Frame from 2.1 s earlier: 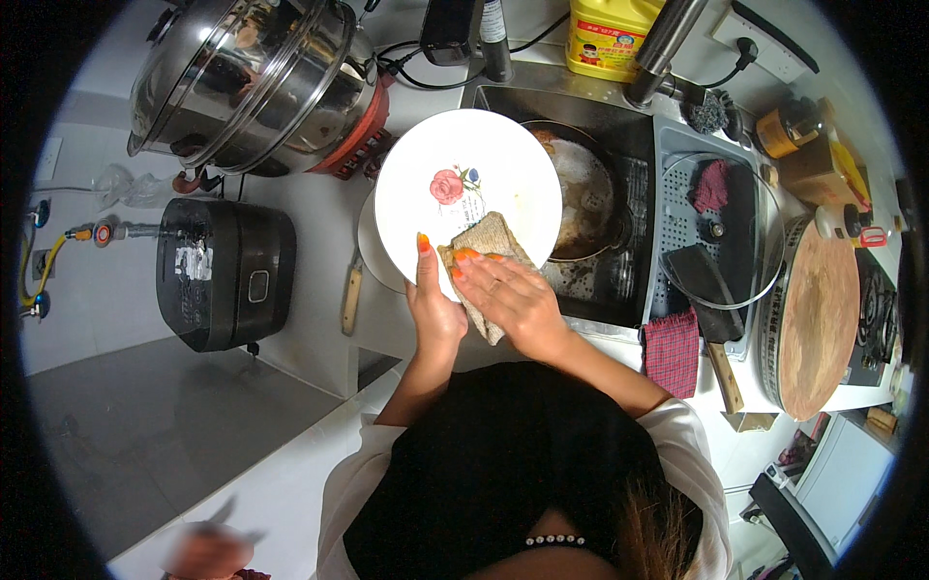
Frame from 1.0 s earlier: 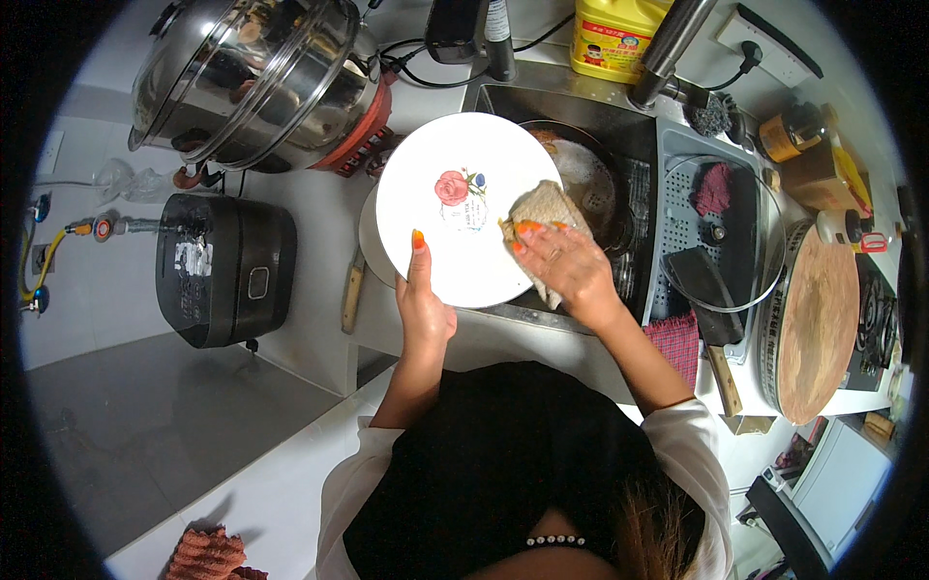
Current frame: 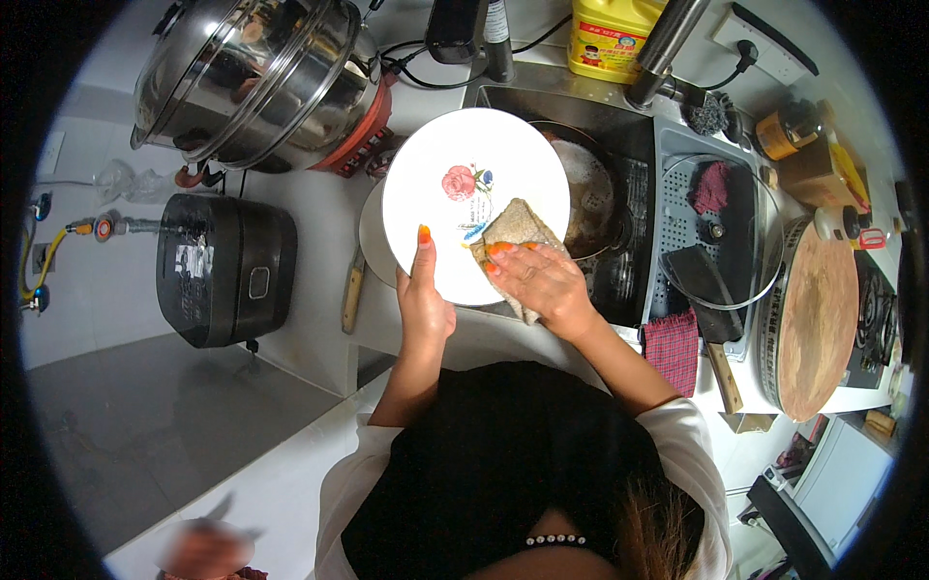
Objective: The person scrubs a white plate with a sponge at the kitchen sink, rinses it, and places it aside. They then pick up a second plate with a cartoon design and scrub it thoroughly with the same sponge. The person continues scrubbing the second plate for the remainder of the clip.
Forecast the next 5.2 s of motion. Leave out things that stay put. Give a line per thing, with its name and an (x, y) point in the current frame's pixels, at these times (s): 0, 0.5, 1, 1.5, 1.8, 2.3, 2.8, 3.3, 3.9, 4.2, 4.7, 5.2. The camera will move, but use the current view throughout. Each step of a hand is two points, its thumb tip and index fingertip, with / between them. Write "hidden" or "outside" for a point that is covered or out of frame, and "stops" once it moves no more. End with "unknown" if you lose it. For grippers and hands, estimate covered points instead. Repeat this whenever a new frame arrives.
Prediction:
white plate with rose design: (476, 206) (473, 209) (481, 215) (487, 219) (489, 220) (486, 217) (480, 212) (476, 210) (475, 216) (479, 213) (477, 212) (477, 221)
beige dish sponge cloth: (518, 251) (552, 225) (552, 253) (551, 262) (552, 262) (538, 257) (503, 267) (524, 245) (523, 244) (495, 260) (500, 254) (539, 229)
right hand: (518, 285)/(495, 271) (552, 257)/(529, 239) (548, 301)/(525, 288) (546, 315)/(528, 303) (548, 313)/(530, 302) (546, 299)/(513, 262) (506, 308)/(471, 273) (531, 279)/(502, 262) (526, 278)/(505, 255) (506, 302)/(469, 268) (504, 288)/(479, 268) (544, 260)/(521, 244)

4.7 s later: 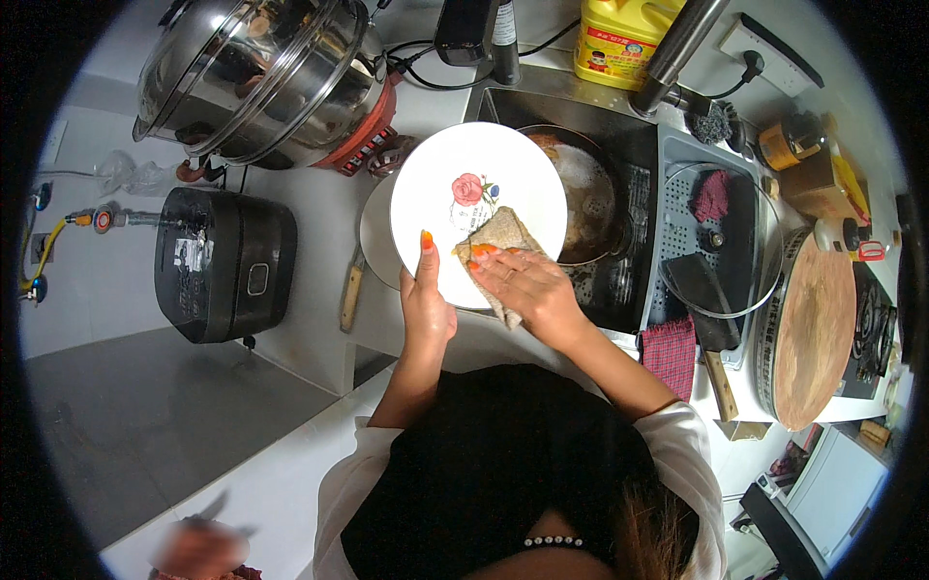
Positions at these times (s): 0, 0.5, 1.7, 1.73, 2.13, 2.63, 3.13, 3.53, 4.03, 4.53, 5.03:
white plate with rose design: (479, 215) (478, 224) (487, 225) (488, 226) (495, 230) (499, 234) (495, 233) (483, 230) (500, 235) (497, 235) (491, 233)
beige dish sponge cloth: (501, 258) (540, 234) (530, 258) (532, 258) (547, 217) (496, 211) (494, 259) (530, 254) (514, 220) (504, 268) (550, 245)
left hand: (424, 240)/(430, 223) (428, 239)/(439, 224) (441, 272)/(458, 262) (440, 271)/(457, 261) (450, 277)/(462, 265) (453, 274)/(471, 268) (445, 273)/(461, 266) (434, 274)/(447, 270) (449, 280)/(466, 273) (445, 277)/(460, 273) (441, 274)/(458, 262)
right hand: (504, 292)/(479, 272) (544, 265)/(522, 248) (535, 304)/(515, 278) (536, 307)/(517, 277) (539, 266)/(525, 220) (486, 264)/(472, 200) (498, 324)/(470, 274) (524, 311)/(507, 261) (506, 272)/(490, 208) (504, 332)/(484, 275) (537, 292)/(532, 243)

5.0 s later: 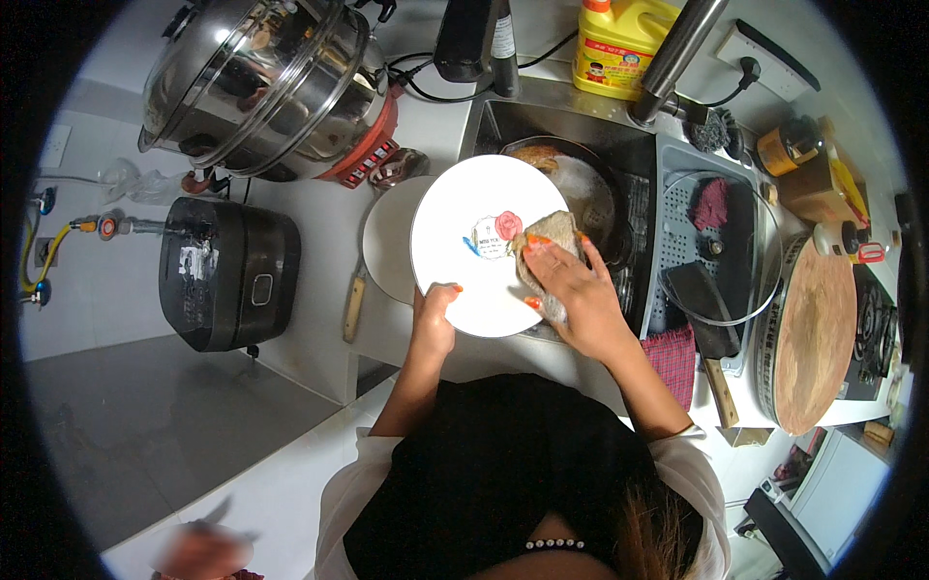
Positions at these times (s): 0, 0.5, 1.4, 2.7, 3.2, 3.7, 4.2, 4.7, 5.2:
white plate with rose design: (492, 245) (503, 250) (504, 248) (504, 251) (488, 238) (490, 235) (491, 243) (521, 229) (557, 219)
beige dish sponge cloth: (550, 257) (536, 228) (556, 230) (556, 235) (513, 284) (502, 284) (536, 273) (579, 292) (624, 278)
left hand: (443, 285)/(460, 274) (461, 292)/(475, 282) (465, 296)/(475, 279) (462, 287)/(474, 274) (441, 271)/(453, 267) (439, 269)/(452, 269) (437, 261)/(450, 254) (470, 209)/(493, 222) (477, 212)/(466, 200)
right hand: (538, 303)/(532, 255) (533, 276)/(520, 218) (542, 270)/(543, 214) (551, 282)/(537, 230) (507, 336)/(496, 286) (510, 323)/(483, 287) (541, 299)/(521, 282) (547, 283)/(549, 273) (605, 252)/(604, 243)

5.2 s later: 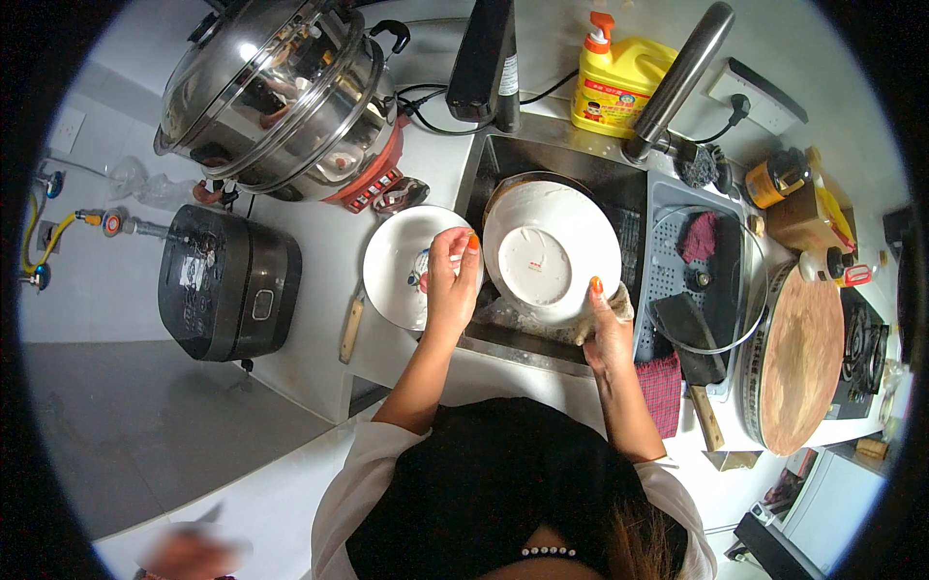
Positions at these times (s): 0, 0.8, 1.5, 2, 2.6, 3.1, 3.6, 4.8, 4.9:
white plate with rose design: (550, 252) (537, 263) (537, 289) (535, 292) (533, 290) (535, 293) (524, 299) (534, 294) (534, 295)
beige dish sponge cloth: (613, 309) (607, 308) (556, 274) (553, 267) (562, 262) (507, 279) (556, 256) (607, 270) (606, 267)
left hand: (475, 244)/(465, 232) (466, 249)/(485, 242) (491, 276)/(496, 306) (492, 292)/(496, 314) (492, 298)/(488, 323) (472, 305)/(490, 301) (468, 297)/(474, 325) (508, 316)/(511, 298) (520, 329)/(521, 306)
right hand: (595, 284)/(594, 275) (595, 284)/(587, 273) (550, 305)/(550, 275) (534, 300)/(531, 256) (539, 291)/(543, 242) (491, 317)/(475, 275) (534, 273)/(544, 219) (583, 281)/(600, 238) (582, 282)/(599, 234)

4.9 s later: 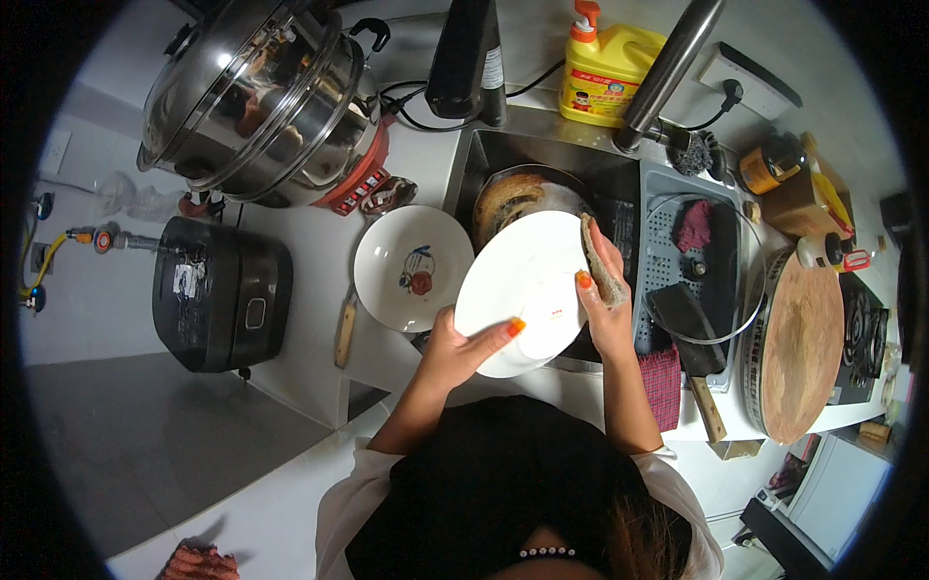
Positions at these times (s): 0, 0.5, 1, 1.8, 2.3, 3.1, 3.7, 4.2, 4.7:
white plate with rose design: (527, 293) (516, 289) (515, 292) (508, 283) (503, 289) (498, 276) (513, 295) stops
beige dish sponge cloth: (599, 261) (554, 263) (518, 284) (577, 263) (538, 251) (587, 267) (593, 263) (558, 261) (484, 291)
left hand: (513, 328)/(513, 305) (518, 331)/(508, 302) (518, 339)/(502, 305) (504, 331)/(490, 301) (505, 335)/(491, 309) (486, 334)/(464, 294) (502, 339)/(494, 298) (508, 340)/(497, 302) (511, 335)/(485, 296)
right hand: (576, 277)/(591, 227) (537, 293)/(541, 243) (511, 331)/(500, 292) (557, 293)/(565, 239) (526, 283)/(522, 224) (559, 270)/(582, 225) (562, 288)/(582, 221) (542, 295)/(548, 230) (487, 342)/(458, 295)

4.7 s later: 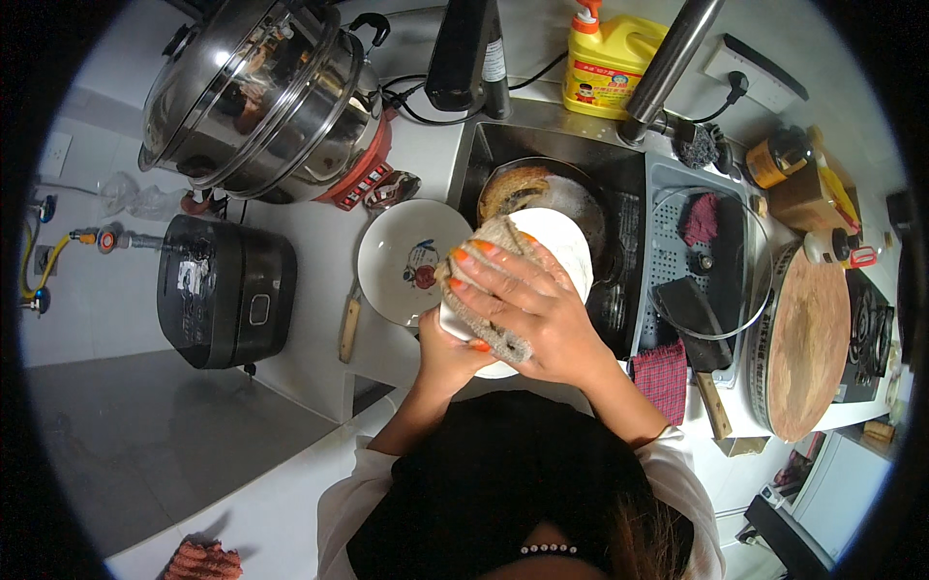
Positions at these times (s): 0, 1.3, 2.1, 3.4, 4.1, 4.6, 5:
white plate with rose design: (515, 291) (496, 287) (493, 285) (516, 301) stops
beige dish sponge cloth: (486, 286) (516, 255) (544, 238) (581, 262) (505, 293) (586, 270) (549, 267)
left hand: (514, 330)/(488, 290) (492, 327)/(475, 290) (488, 330)/(471, 298) (511, 342)/(502, 297) stops
right hand: (490, 337)/(460, 289) (509, 306)/(497, 247) (522, 269)/(530, 203) (560, 297)/(568, 232) (518, 335)/(486, 299) (573, 294)/(570, 249) (537, 304)/(529, 256)

